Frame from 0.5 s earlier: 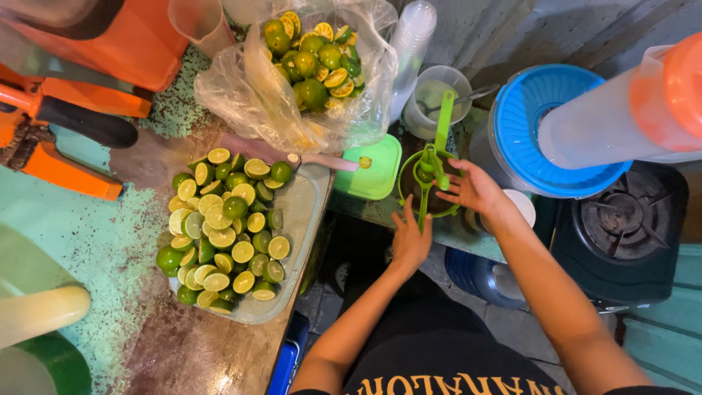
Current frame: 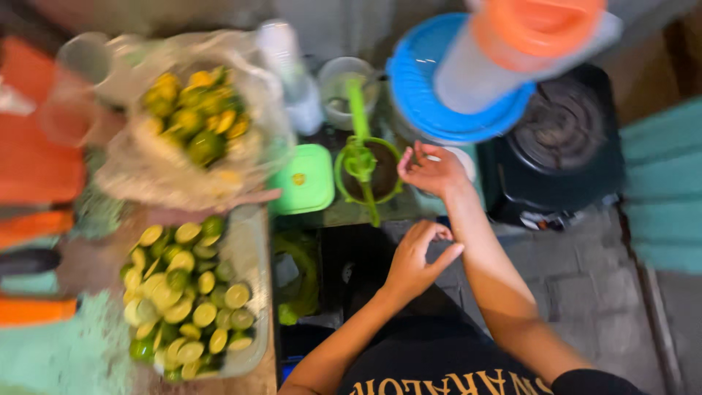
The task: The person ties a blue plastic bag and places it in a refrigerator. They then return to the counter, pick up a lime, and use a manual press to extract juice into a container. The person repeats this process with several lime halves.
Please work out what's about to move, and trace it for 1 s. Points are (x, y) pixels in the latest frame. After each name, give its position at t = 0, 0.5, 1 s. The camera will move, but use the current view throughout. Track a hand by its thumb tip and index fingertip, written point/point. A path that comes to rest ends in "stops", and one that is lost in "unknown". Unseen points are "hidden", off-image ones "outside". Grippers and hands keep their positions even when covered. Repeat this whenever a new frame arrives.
left hand: (459, 250)/(446, 240) outside outside
right hand: (423, 148)/(418, 144) outside/(700, 213) outside

